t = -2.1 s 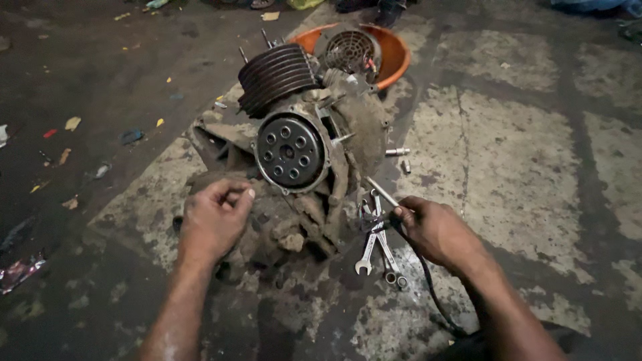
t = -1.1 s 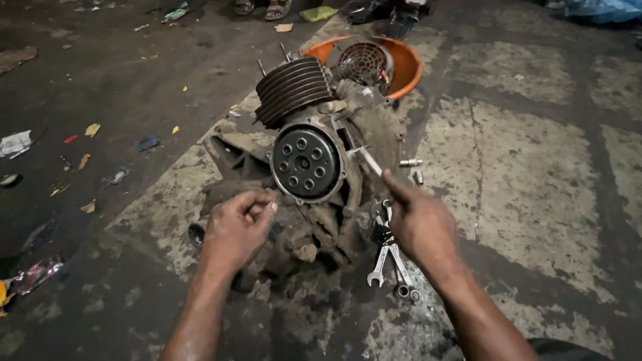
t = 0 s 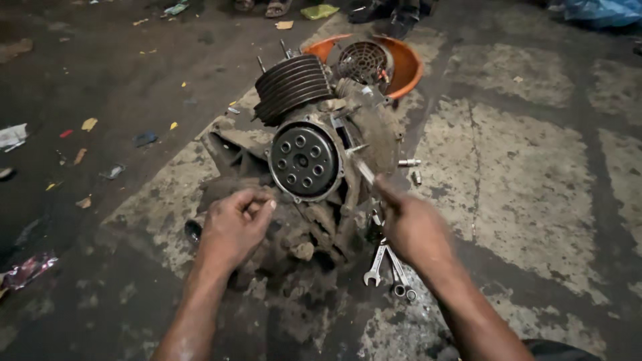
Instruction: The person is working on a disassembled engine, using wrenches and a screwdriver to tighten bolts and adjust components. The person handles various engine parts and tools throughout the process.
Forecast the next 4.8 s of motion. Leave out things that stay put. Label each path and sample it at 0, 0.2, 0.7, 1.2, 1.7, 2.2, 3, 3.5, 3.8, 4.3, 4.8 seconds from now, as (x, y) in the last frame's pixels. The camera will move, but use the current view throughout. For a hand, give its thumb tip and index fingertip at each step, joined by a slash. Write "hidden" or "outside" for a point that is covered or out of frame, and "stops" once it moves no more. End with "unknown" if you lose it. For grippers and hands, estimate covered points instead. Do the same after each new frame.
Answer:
green-handled screwdriver: (370, 178) (374, 182) (370, 178) (305, 258) (327, 324) (298, 295) stops
black wiring cable: (389, 243) (389, 243) (389, 243) (389, 243) (389, 243) (389, 243) (388, 244) (380, 263) (379, 258) (377, 256) (376, 264)
left hand: (272, 205)/(267, 198) (271, 204)/(266, 198) (273, 205)/(267, 200) (258, 196)/(257, 195) (263, 196)/(261, 193) (267, 202)/(265, 199) (358, 237)/(342, 209) (367, 242)/(362, 228) (366, 239)/(360, 227) (376, 267)/(371, 237) (383, 276)/(375, 243)
right hand: (393, 208)/(379, 181) (392, 205)/(382, 186) (379, 200)/(373, 177) (329, 271)/(305, 257) (369, 312)/(351, 307) (400, 278)/(403, 276) (382, 241)/(378, 215) (379, 246)/(373, 242) (379, 235)/(369, 232) (380, 241)/(377, 233) (385, 240)/(380, 246)

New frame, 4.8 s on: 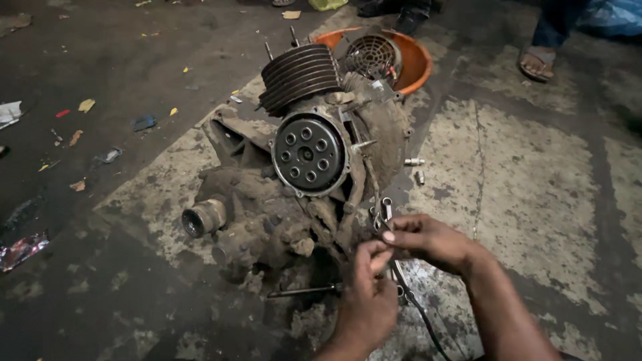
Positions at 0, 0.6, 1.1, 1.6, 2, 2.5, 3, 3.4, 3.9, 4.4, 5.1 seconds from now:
black wiring cable: (394, 267) (383, 273) (388, 273) (391, 273) (389, 272) (386, 283) (382, 282) (384, 278) (392, 279) (394, 277) (401, 261)
left hand: (386, 276)/(380, 243) (369, 242)/(366, 226) (369, 241)/(364, 234) (371, 239)/(371, 241) (366, 236)/(371, 244) (369, 241)/(363, 245) (382, 243)/(355, 242) (386, 243)/(363, 228) (376, 244)/(365, 226) (361, 240)/(356, 228) (371, 243)/(369, 220)
right hand: (390, 241)/(384, 246) (393, 240)/(373, 243) (384, 252)/(377, 249) (380, 250)/(377, 246) (385, 246)/(378, 245) (379, 242)/(370, 248) (409, 219)/(400, 215) (387, 230)/(383, 221) (390, 230)/(384, 218) (384, 229)/(385, 225) outside

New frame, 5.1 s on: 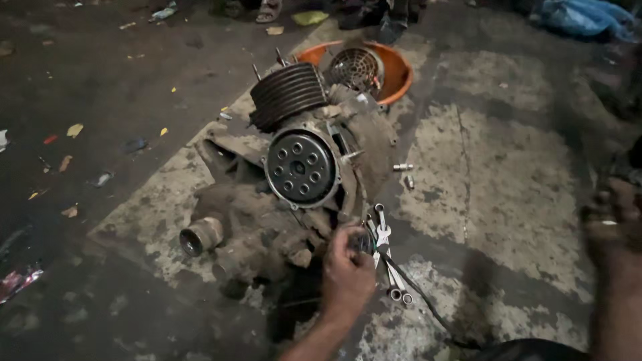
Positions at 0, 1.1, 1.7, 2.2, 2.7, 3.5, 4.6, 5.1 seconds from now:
flat metal scraper blade: (606, 223) (351, 264) (379, 187) (366, 180) (363, 182) (361, 195) hidden (287, 185)
left hand: (363, 249)/(359, 227) (187, 179)/(185, 170) (281, 192)/(282, 188) (286, 195)/(286, 190) (285, 195)/(285, 192) (284, 198)/(285, 193) (139, 166)/(133, 159) (67, 187)/(51, 174)
right hand: (640, 130)/(625, 126) (359, 267)/(327, 261) (382, 189)/(380, 182) (377, 185)/(370, 173) (372, 183)/(361, 178) (370, 188)/(361, 185) (309, 216)/(310, 199) (287, 223)/(254, 198)

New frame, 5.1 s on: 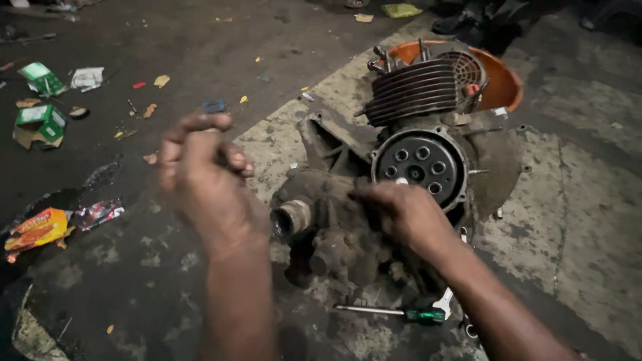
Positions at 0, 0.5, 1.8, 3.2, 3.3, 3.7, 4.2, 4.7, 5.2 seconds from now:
flat metal scraper blade: (399, 183) hidden (298, 179) (312, 176) (302, 174) (296, 172) (307, 178) (309, 178) (313, 179)
left hand: (215, 139)/(206, 123) (247, 138)/(244, 128) (286, 178)/(293, 169) (307, 175)/(311, 170) (297, 170)/(300, 163) (289, 169)/(292, 165) (297, 181)/(294, 172) (299, 184)/(300, 176) (310, 177)/(308, 167)
right hand: (388, 223)/(361, 188) (373, 198)/(357, 174) outside/(364, 350) (391, 360)/(367, 339) outside/(368, 343) (392, 359)/(371, 339) outside/(367, 339) (390, 360)/(371, 339) (382, 359)/(363, 336)

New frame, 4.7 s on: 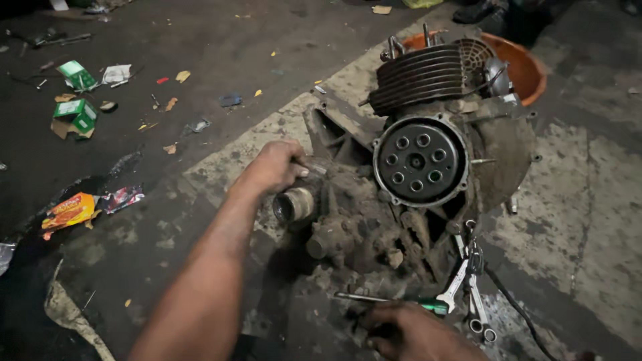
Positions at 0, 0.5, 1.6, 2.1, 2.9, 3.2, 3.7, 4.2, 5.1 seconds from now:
flat metal scraper blade: (313, 166) (317, 167) (317, 161) (306, 160) (304, 137) (309, 144) (304, 140) (308, 141) (333, 127)
left hand: (303, 173)/(305, 164) (313, 166)/(312, 156) (313, 149)/(306, 149) (310, 149)/(300, 144) (299, 120)/(307, 112) (307, 138)/(314, 122) (304, 123)/(305, 118) (310, 131)/(313, 123) (338, 136)/(335, 121)
right hand: (385, 349)/(369, 327) (377, 347)/(361, 323) (383, 337)/(368, 319) (385, 335)/(375, 315) (387, 316)/(374, 311) (387, 309)/(374, 306) (386, 315)/(372, 308) (388, 319)/(376, 301) (393, 252)/(384, 231)

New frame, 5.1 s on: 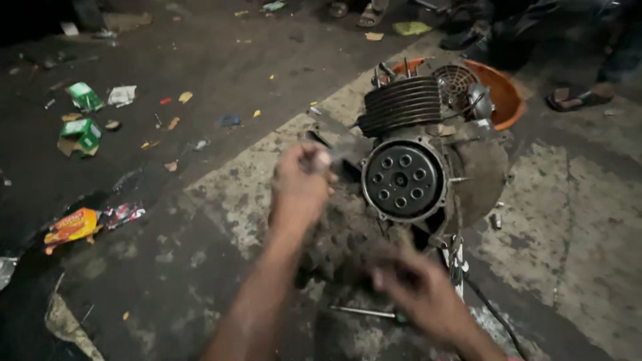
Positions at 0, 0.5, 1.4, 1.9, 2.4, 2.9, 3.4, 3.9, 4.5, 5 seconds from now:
flat metal scraper blade: (321, 160) (346, 171) (390, 189) (363, 180) (341, 168) (341, 166) (339, 153) (336, 150) (318, 157) (316, 154)
left hand: (326, 169)/(323, 155) (263, 145)/(269, 146) (310, 187)/(310, 179) (282, 152)/(282, 146) (288, 152)/(286, 147) (279, 150)/(281, 148) (267, 144)/(268, 146) (249, 143)/(249, 138) (254, 149)/(256, 144) (249, 148)/(251, 144)
right hand: (380, 279)/(371, 259) (393, 205)/(383, 186) (379, 221)/(364, 213) (355, 209)/(339, 198) (342, 193)/(333, 187) (347, 188)/(352, 186) (334, 169)/(336, 171) (334, 169)/(328, 164) (314, 186)/(309, 175) (313, 182)/(314, 181)

